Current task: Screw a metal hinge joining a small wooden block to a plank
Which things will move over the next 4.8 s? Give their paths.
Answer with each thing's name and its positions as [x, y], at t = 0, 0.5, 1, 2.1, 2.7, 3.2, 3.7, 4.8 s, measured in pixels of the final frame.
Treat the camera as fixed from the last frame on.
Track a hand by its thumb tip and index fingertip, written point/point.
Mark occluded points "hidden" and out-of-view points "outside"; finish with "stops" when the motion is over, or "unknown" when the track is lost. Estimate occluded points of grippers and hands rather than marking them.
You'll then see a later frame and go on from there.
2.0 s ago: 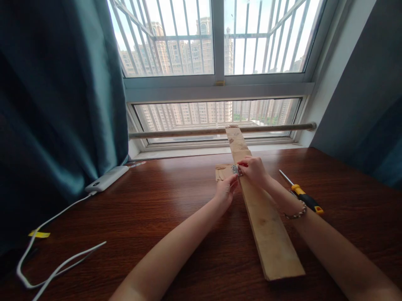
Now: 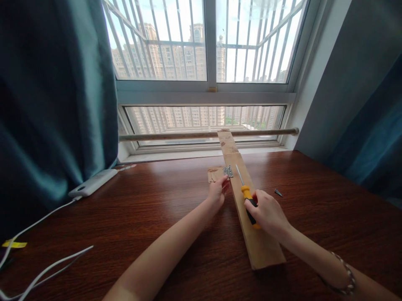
yellow and black screwdriver: [247, 197] [248, 203] [248, 203] [248, 230] [197, 144] [206, 149] stops
left hand: [228, 176]/[226, 176] [228, 177]/[226, 177] [228, 177]/[226, 176] [262, 251]/[269, 245] [201, 137]/[191, 133] [211, 143]/[202, 138] stops
right hand: [248, 200]/[252, 204] [236, 184]/[243, 171] [229, 181]/[226, 156] [228, 181]/[226, 164] stops

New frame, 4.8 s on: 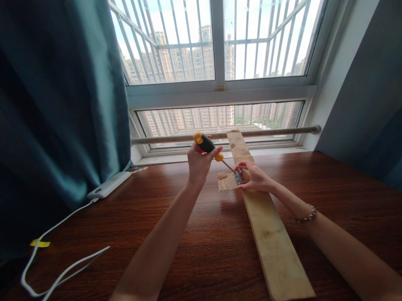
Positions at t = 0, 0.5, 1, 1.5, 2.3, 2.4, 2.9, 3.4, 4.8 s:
yellow and black screwdriver: [214, 152] [225, 155] [232, 150] [229, 148] [229, 148] [229, 148] [231, 150] [229, 155] [207, 138]
left hand: [221, 148]/[211, 139] [235, 156]/[225, 147] [239, 153]/[231, 139] [235, 150]/[227, 139] [236, 150]/[228, 139] [235, 150]/[227, 139] [237, 153]/[231, 140] [240, 157]/[230, 144] [212, 138]/[196, 125]

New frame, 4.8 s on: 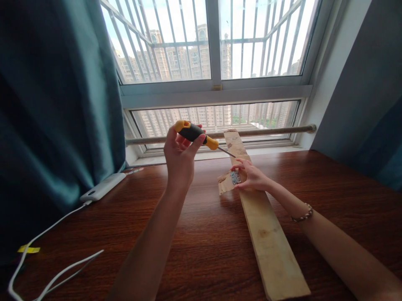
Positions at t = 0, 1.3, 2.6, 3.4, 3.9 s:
yellow and black screwdriver: [202, 138] [204, 196] stops
small metal screw: hidden [294, 198] [294, 191] [270, 184] [234, 176]
left hand: [207, 138]/[191, 125] [214, 182]/[209, 178] [215, 188]/[216, 182] stops
right hand: [236, 188]/[234, 164] [294, 198]/[296, 199] [295, 192]/[294, 190] [271, 186]/[271, 182] [237, 178]/[234, 174]

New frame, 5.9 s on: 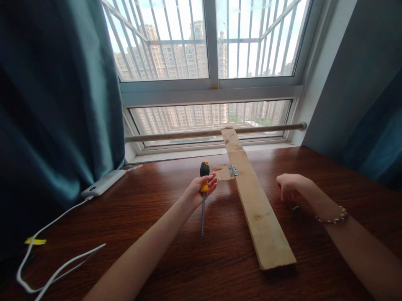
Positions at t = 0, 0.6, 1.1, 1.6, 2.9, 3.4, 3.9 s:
yellow and black screwdriver: [204, 184] [205, 184] [204, 184] [204, 184] [202, 184] [187, 147] [205, 150]
small metal screw: [295, 208] [262, 185] [237, 166] [235, 168] hidden hidden hidden
left hand: [212, 178]/[214, 173] [212, 178]/[215, 173] [212, 178]/[214, 173] [212, 178]/[214, 174] [210, 177]/[209, 172] [194, 135]/[189, 142] [206, 136]/[207, 149]
right hand: [286, 206]/[285, 198] [293, 190]/[289, 193] [237, 167]/[237, 166] [237, 169]/[235, 168] [232, 179]/[230, 163] stops

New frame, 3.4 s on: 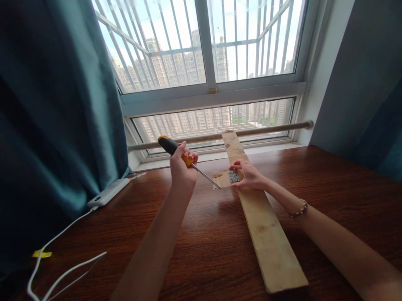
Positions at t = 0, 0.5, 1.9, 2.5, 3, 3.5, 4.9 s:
yellow and black screwdriver: [182, 156] [200, 158] [212, 153] [209, 153] [211, 153] stops
left hand: [188, 143]/[184, 151] [200, 144]/[203, 156] [221, 157]/[211, 142] [217, 149]/[206, 141] [217, 149]/[201, 133] [222, 152]/[205, 138] [224, 154]/[207, 131]

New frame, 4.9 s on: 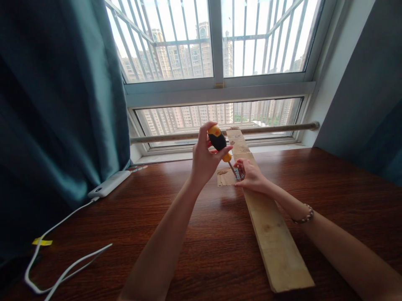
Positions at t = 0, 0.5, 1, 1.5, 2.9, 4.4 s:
yellow and black screwdriver: [222, 149] [217, 146] [219, 148] [228, 152] [231, 152] [225, 152]
left hand: [235, 150]/[218, 125] [225, 147]/[211, 124] [228, 147]/[214, 125] [238, 153]/[228, 126] [238, 156]/[233, 129] [235, 153]/[222, 126]

